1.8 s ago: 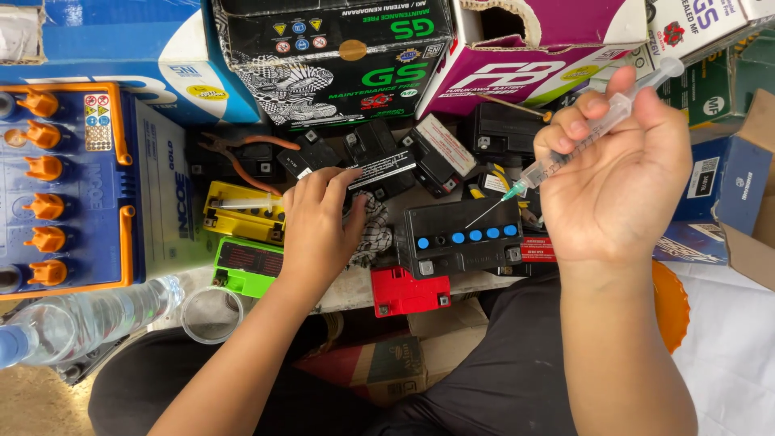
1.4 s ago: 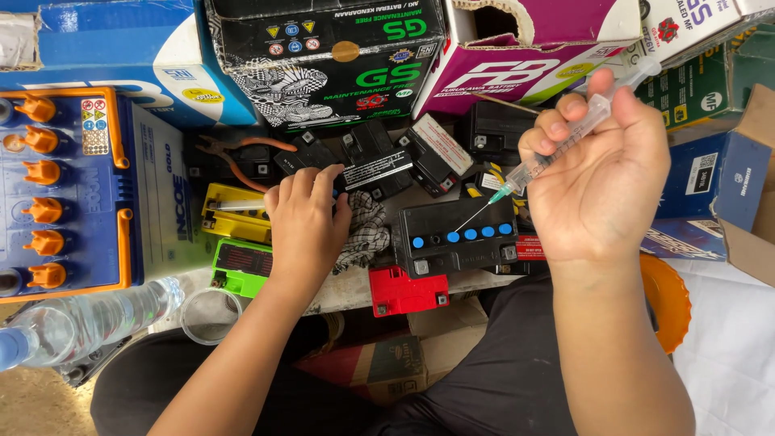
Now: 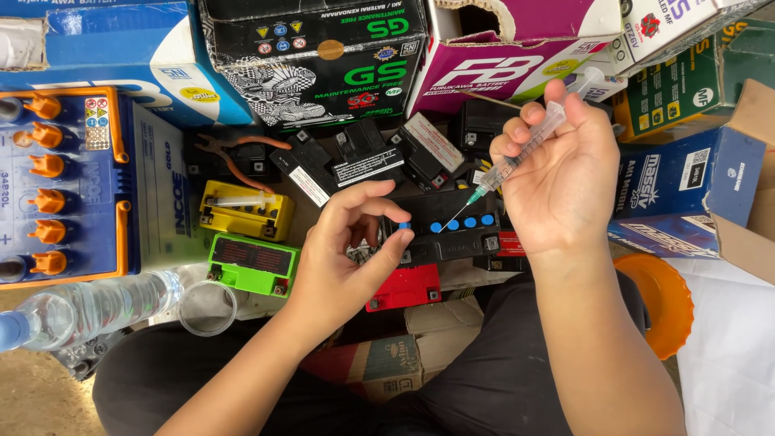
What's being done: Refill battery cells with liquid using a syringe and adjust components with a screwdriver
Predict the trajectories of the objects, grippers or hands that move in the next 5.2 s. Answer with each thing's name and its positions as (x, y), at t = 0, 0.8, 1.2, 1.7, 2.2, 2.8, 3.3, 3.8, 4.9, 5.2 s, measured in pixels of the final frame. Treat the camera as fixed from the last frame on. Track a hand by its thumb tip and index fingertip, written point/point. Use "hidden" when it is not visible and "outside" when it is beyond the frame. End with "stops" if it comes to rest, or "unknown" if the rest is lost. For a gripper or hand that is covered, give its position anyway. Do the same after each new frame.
clear syringe with green needle hub: (530, 140) (532, 144) (543, 136) (544, 137) (542, 135) (564, 119) (558, 97) (432, 141) (349, 166) (348, 165)
left hand: (404, 242)/(388, 185) (418, 251)/(406, 194) (427, 274)/(403, 209) (424, 271)/(403, 230) (425, 272)/(415, 228) (420, 272)/(407, 230) (411, 265)/(404, 229) (363, 211)/(346, 174) (323, 180)/(325, 161) (325, 181)/(326, 162)
right hand: (574, 101)/(557, 90) (579, 103)/(559, 91) (590, 111)/(575, 78) (589, 106)/(573, 82) (588, 105)/(571, 78) (619, 102)/(607, 78) (613, 94)/(607, 81) (467, 149)/(493, 138) (497, 132)/(509, 113) (541, 135)/(554, 112)

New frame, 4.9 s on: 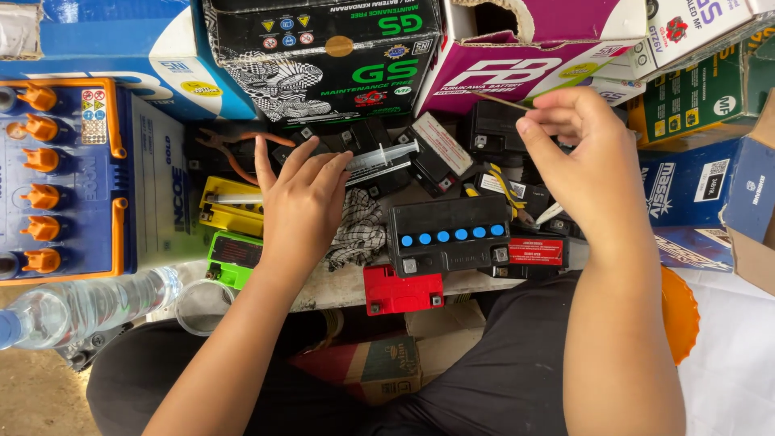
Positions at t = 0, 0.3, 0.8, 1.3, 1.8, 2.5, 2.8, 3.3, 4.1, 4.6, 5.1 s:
screwdriver with black and orange handle: (515, 105) (515, 105) (548, 110) (551, 109) (590, 123) (626, 231) (744, 136) (697, 161) (649, 197) (638, 191) (649, 227)
black battery with row of blue caps: (449, 236) (449, 236) (449, 236) (449, 236) (449, 236) (457, 222) (454, 224) (452, 235) stops
left hand: (344, 174)/(346, 154) (344, 175)/(346, 155) (342, 179)/(344, 146) (340, 185)/(340, 147) (452, 290)/(426, 204) (448, 266)/(436, 222) (446, 273)/(431, 224) (448, 284)/(428, 233) (447, 280)/(444, 238) stops
right hand: (525, 129)/(539, 109) (568, 134)/(583, 111) (563, 129)/(545, 98) (556, 125)/(546, 112) (578, 145)/(579, 94) (626, 255)/(652, 231) outside outside/(763, 100) (718, 152)/outside (687, 156)/(747, 134) (724, 207)/(763, 197)

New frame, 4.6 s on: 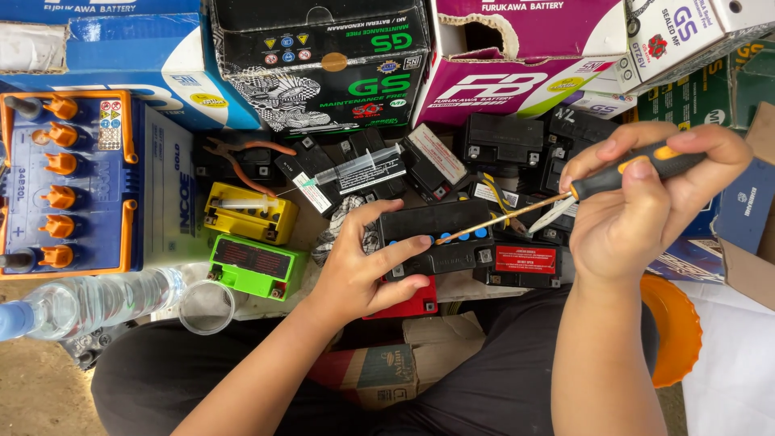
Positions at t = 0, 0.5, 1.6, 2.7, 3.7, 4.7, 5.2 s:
screwdriver with black and orange handle: (579, 190) (588, 223) (590, 225) (579, 210) (575, 195) (591, 133) (553, 127)
left hand: (428, 281)/(425, 239) (428, 281)/(422, 239) (428, 278)/(425, 236) (424, 254)/(422, 236) (412, 245)/(411, 228) (335, 197)/(337, 185) (336, 196)/(337, 188)
right hand: (637, 164)/(685, 144) (670, 210)/(701, 200) (672, 215)/(710, 208) (658, 184)/(687, 183) (636, 175)/(667, 164) (634, 130)/(670, 103) (588, 122)/(611, 112)

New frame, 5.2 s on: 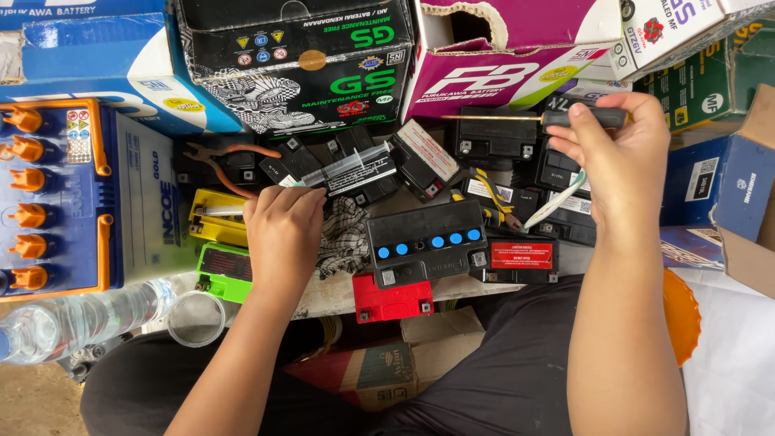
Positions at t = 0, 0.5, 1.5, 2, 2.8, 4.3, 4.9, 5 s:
clear syringe with green needle hub: (345, 163) (345, 163) (341, 157) (343, 121) (504, 219) (561, 174) (561, 182) (561, 183)
screwdriver with black and orange handle: (542, 119) (529, 129) (526, 133) stops
left hand: (321, 201)/(322, 192) (315, 204)/(317, 180) (305, 190)/(306, 168) (308, 187)/(306, 155) (439, 316)/(438, 259) (427, 298)/(395, 214) stops
right hand: (578, 112)/(601, 101) (550, 142)/(571, 116) (545, 153)/(550, 114) (558, 117)/(614, 58) (509, 225)/(576, 119) (573, 177)/(667, 106) (564, 182)/(667, 115) (565, 184)/(668, 120)

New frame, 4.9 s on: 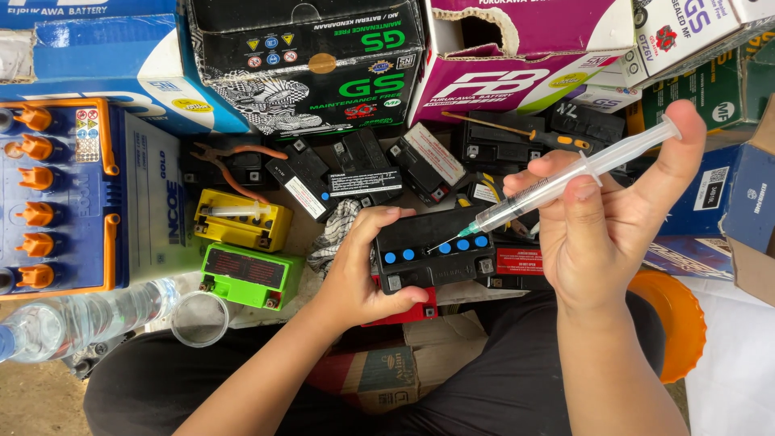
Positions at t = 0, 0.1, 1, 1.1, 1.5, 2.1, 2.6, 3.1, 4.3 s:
clear syringe with green needle hub: (567, 179) (566, 180) (564, 186) (564, 186) (561, 188) (557, 190) (555, 191) (552, 192) (545, 196)
right hand: (569, 180)/(678, 112) (570, 182)/(679, 117) (571, 187)/(673, 128) (570, 187)/(670, 129) (567, 190)/(662, 134) (569, 192)/(658, 137) (568, 193)/(649, 140) (567, 195)/(642, 145) (572, 198)/(626, 155)

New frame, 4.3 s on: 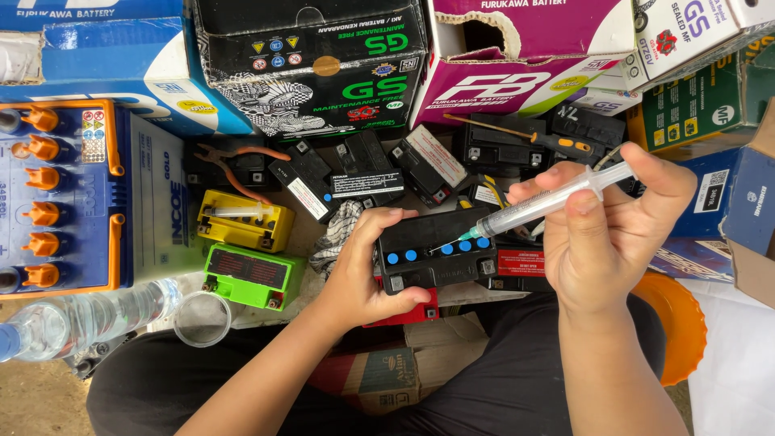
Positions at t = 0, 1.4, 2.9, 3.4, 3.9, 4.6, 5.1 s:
clear syringe with green needle hub: (551, 200) outside (675, 378) (670, 375) (671, 374) stops
black battery with row of blue caps: (436, 249) (429, 223) stops
left hand: (431, 296)/(399, 212) (429, 294)/(385, 233) (625, 392)/(625, 392) (618, 389)/(618, 390) (617, 395)/(621, 390) (609, 395)/(613, 384) (612, 397)/(615, 384)
right hand: (579, 202)/(634, 159) outside (637, 396)/(696, 385) (636, 390)/(675, 380) (654, 390)/(667, 378) (656, 391)/(667, 376) (649, 387)/(667, 376)

